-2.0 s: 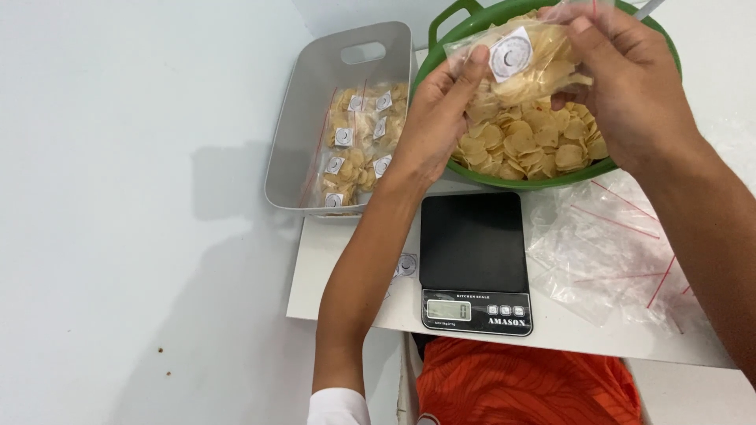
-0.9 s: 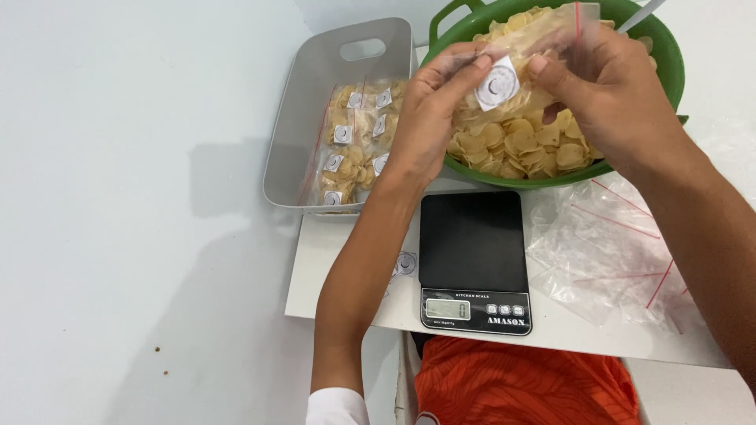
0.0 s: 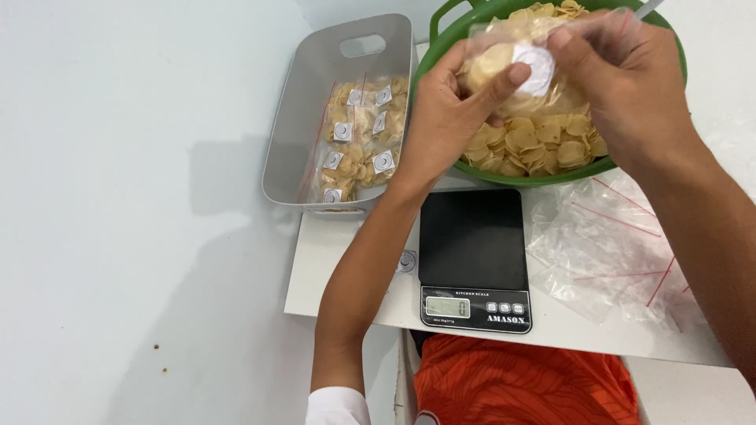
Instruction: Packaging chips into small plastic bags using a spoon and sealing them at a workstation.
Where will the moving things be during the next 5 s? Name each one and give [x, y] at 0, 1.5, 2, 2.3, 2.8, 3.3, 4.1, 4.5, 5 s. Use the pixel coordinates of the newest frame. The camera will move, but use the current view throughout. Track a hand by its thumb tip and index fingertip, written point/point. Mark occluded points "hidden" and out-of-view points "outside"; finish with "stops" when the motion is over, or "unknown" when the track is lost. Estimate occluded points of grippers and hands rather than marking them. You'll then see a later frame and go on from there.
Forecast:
labeled clear bag filled with chips: [532, 68] [512, 79] [517, 74] [503, 88] [518, 73] [353, 103] [342, 182] stops
left hand: [518, 74]/[511, 48] [489, 60]/[494, 37] [508, 83]/[497, 11] [489, 85]/[494, 60] [479, 43]/[500, 41] [326, 80]/[336, 48] [350, 179]/[349, 172] [343, 192]/[326, 169] [380, 186]/[390, 185]
right hand: [555, 35]/[552, 45] [531, 58]/[533, 74] [525, 67]/[550, 82] [539, 52]/[548, 20] [533, 58]/[543, 40] [540, 57]/[537, 51] [530, 68]/[526, 60] stops

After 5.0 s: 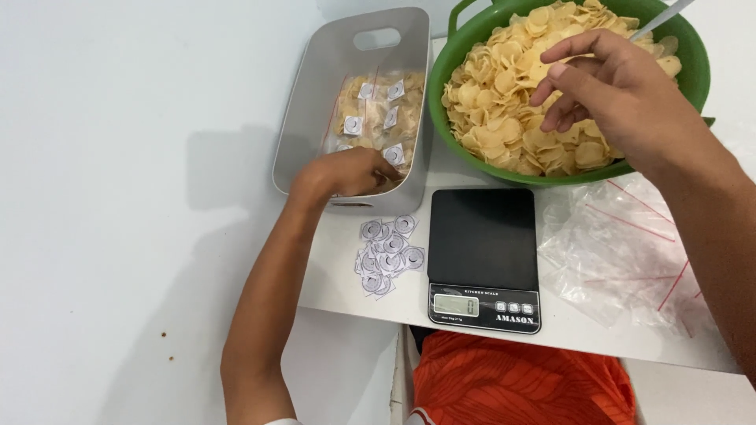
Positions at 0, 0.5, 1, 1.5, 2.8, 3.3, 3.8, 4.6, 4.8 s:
clear zip bag with red seal: hidden hidden hidden hidden [620, 232] [607, 238] [548, 23] [550, 27] [550, 29]
left hand: [390, 182]/[399, 181] [332, 171]/[365, 150] [371, 138]/[390, 117] [388, 152]/[385, 120] [578, 217]/[595, 211] [545, 214]/[580, 218] [475, 30]/[448, 54] [475, 38]/[493, 37] [490, 39]/[494, 55]
right hand: [553, 69]/[548, 62] [551, 69]/[546, 66] [550, 75]/[542, 70] [548, 73]/[541, 67] [593, 68]/[600, 57] [622, 26]/[622, 31] [629, 9]/[579, 5] [611, 27]/[612, 67] [601, 27]/[615, 51]

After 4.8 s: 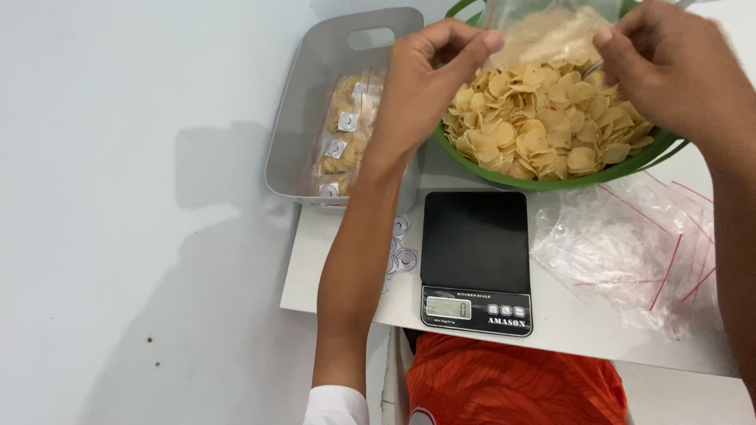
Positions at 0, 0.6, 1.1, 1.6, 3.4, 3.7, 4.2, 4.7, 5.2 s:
clear zip bag with red seal: [549, 32] [567, 39] [535, 54] [555, 84] [482, 39] [477, 36] [483, 47] [486, 53] [491, 60]
metal spoon: [594, 67] [594, 67] [594, 67] [594, 67] [594, 67] [594, 67] [633, 47] [603, 77] [578, 127]
left hand: [492, 41]/[495, 57] [573, 82]/[561, 110] [557, 92]/[553, 110] [589, 141]/[562, 8] [513, 55]/outside [509, 51]/outside [515, 67]/[478, 4] [517, 70]/[483, 3] [518, 76]/[483, 13]
right hand: [599, 32]/[612, 55] [596, 35]/[583, 53] [605, 81]/[608, 82] [578, 69]/[604, 52] [669, 10]/[692, 51] outside [593, 64]/[593, 76] [620, 45]/[587, 67] [572, 138]/[547, 143]

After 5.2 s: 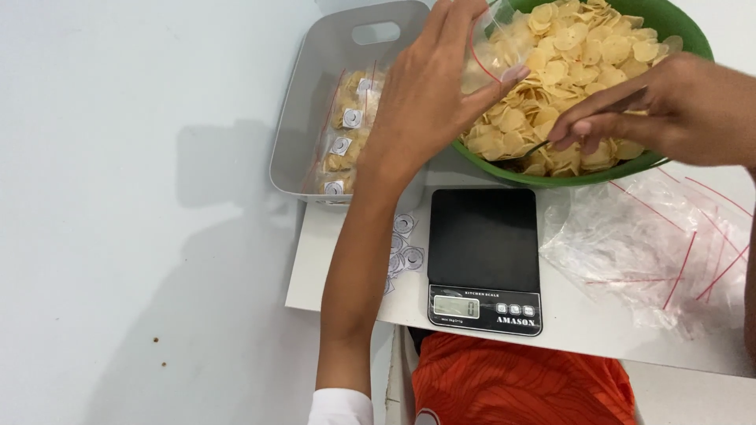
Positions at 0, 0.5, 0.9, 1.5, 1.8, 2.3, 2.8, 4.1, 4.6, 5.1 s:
clear zip bag with red seal: [496, 53] [496, 55] [499, 61] [512, 86] [518, 97] [523, 97] [496, 64] [513, 90] [523, 90] [505, 69]
metal spoon: [585, 122] [608, 92] [593, 114] [598, 85] [625, 62] [595, 65] [602, 114] [627, 58] [606, 71] [617, 67]
left hand: [524, 69]/[489, 5] [522, 72]/[489, 3] [527, 80]/[488, 32] [526, 107]/[512, 60] [526, 125]/[506, 81] [539, 119]/[511, 79] [517, 76]/[491, 59] [530, 111]/[504, 76] [541, 112]/[510, 73] [526, 87]/[494, 63]
right hand: [578, 133]/[553, 139] [655, 74]/[630, 82] [631, 105]/[611, 97] [612, 85]/[624, 71] [654, 52]/[670, 36] [624, 58]/[617, 49] [637, 103]/[643, 99] [651, 47]/[668, 41] [626, 67]/[635, 55] [667, 60]/[686, 79]

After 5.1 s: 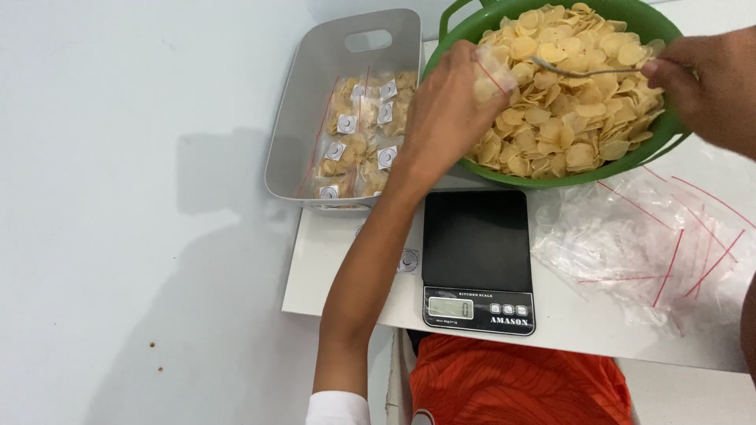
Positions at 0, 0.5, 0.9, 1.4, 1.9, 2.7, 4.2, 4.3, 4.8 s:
clear zip bag with red seal: [490, 76] [480, 73] [490, 90] [496, 99] [488, 77] [488, 83] [498, 73] [495, 70] [490, 65]
metal spoon: [600, 71] [578, 87] [577, 78] [590, 64] [601, 40] [614, 71] [585, 40] [605, 39] [583, 129]
left hand: [511, 93]/[480, 70] [498, 90]/[469, 66] [511, 108]/[479, 79] [514, 123]/[488, 86] [509, 99]/[475, 69] [509, 103]/[477, 73] [525, 96]/[492, 62] [528, 84]/[495, 50] [518, 73]/[485, 47]
right hand: [647, 63]/[666, 82] [607, 78]/[628, 76] [601, 75]/[611, 72] [619, 55]/[644, 44] [645, 35]/[646, 10] [645, 58]/[646, 52] [621, 34]/[619, 17] [643, 35]/[646, 11] [622, 106]/[620, 120]

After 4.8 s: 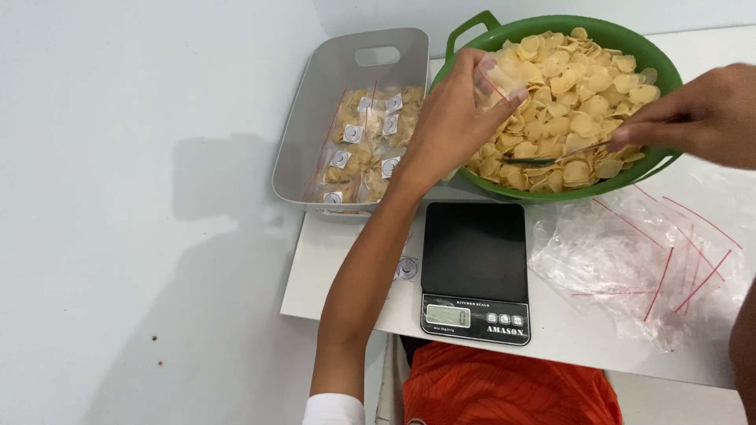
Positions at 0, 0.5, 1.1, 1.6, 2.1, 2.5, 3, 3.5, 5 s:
clear zip bag with red seal: [496, 85] [498, 86] [511, 110] [516, 111] [485, 72] [476, 67] [478, 68] [478, 71] [495, 92]
metal spoon: [581, 150] [590, 102] [604, 83] [580, 92] [623, 43] [543, 97] [584, 83] [576, 108] [590, 103]
left hand: [523, 94]/[492, 68] [521, 103]/[492, 75] [534, 133]/[507, 92] [543, 131]/[511, 94] [517, 77]/[483, 62] [507, 64]/[476, 48] [507, 68]/[478, 51] [506, 70]/[476, 53] [525, 101]/[492, 92]
right hand: [618, 130]/[616, 143] [611, 95]/[618, 87] [645, 68]/[650, 66] [606, 87]/[607, 75] [688, 41]/[672, 33] [617, 95]/[566, 83] [697, 56]/[651, 61] [630, 96]/[623, 100] [622, 105]/[604, 97]

